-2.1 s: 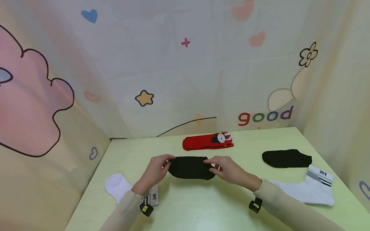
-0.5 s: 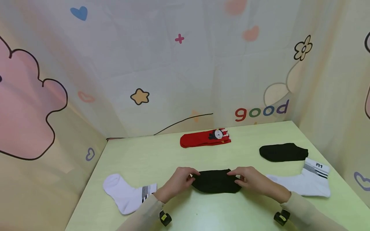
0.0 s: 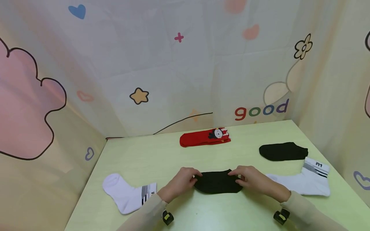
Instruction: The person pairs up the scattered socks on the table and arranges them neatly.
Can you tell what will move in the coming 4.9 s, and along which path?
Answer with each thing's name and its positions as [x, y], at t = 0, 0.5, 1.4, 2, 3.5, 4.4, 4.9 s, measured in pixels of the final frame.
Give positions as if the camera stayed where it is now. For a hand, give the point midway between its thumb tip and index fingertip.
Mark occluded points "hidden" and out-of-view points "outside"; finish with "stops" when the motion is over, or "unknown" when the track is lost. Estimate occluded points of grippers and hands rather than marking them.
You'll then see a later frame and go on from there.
black ankle sock: [218, 182] [220, 182] [221, 181] [222, 181] [228, 184] stops
left hand: [200, 173] [201, 174] [202, 175] [202, 175] [205, 173] [217, 155] [228, 150]
right hand: [231, 174] [232, 175] [234, 174] [234, 174] [237, 168] [254, 147] [263, 143]

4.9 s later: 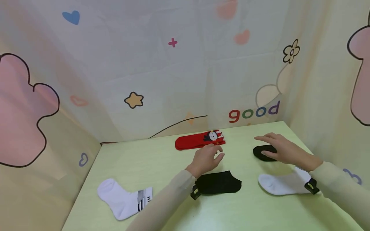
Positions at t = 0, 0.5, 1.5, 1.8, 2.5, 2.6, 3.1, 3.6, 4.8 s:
black ankle sock: [268, 153] [268, 153] [268, 153] [268, 153] [268, 153] [268, 153] [279, 151] stops
left hand: [222, 151] [234, 145] [250, 141] [253, 143] [257, 144] [258, 145] [261, 147] [259, 150] [259, 151]
right hand: [256, 143] [264, 140] [273, 140] [277, 142] [278, 144] stops

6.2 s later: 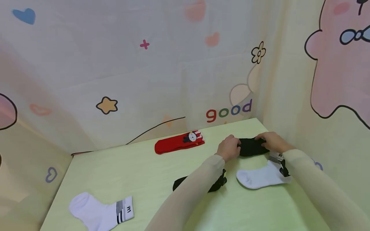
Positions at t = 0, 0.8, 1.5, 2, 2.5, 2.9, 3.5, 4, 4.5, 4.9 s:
black ankle sock: [252, 147] [252, 142] [251, 142] [248, 142] [246, 143] [241, 144] [232, 147] [223, 149] [212, 154] [205, 157]
left hand: [238, 144] [237, 141] [235, 142] [232, 143] [229, 144] [225, 146] [215, 147] [205, 150] [195, 153] [188, 157]
right hand: [256, 140] [256, 136] [256, 136] [254, 136] [252, 137] [249, 138] [241, 141] [232, 144] [222, 147] [217, 150]

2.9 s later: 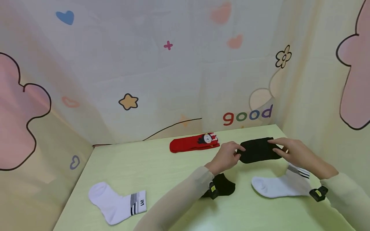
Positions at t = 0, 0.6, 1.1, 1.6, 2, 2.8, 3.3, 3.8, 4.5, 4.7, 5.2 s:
black ankle sock: [258, 150] [249, 152] [239, 154] [228, 157] [220, 160] [212, 170] [211, 176] [210, 182] [211, 185] stops
left hand: [241, 150] [231, 151] [220, 152] [210, 155] [203, 158] [194, 165] [193, 171] [194, 176] [194, 180] stops
right hand: [268, 145] [259, 147] [249, 149] [239, 151] [232, 154] [225, 162] [224, 167] [223, 172] [223, 175] stops

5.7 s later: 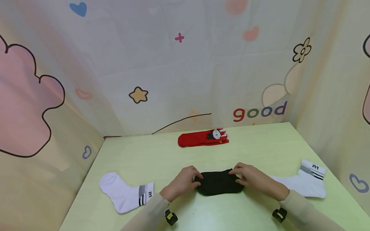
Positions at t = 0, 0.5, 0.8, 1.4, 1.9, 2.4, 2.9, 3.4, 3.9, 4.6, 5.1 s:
black ankle sock: [219, 182] [218, 183] [218, 183] [218, 183] [217, 179] [214, 171] [212, 165] [210, 159] [210, 155] stops
left hand: [203, 177] [205, 178] [206, 181] [205, 183] [204, 179] [201, 172] [200, 165] [200, 160] [200, 156] [199, 153] [199, 153]
right hand: [231, 173] [227, 175] [227, 179] [229, 183] [228, 179] [224, 172] [222, 166] [220, 159] [219, 156] [218, 153] unknown

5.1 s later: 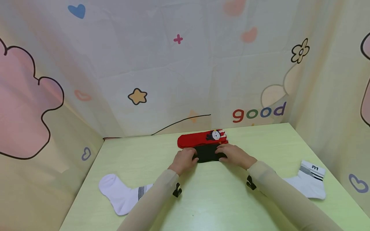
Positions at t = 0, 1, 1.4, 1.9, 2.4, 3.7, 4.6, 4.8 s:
left hand: [199, 154] [199, 153] [199, 154] [199, 153] [196, 155] [163, 157] [140, 163] [137, 165]

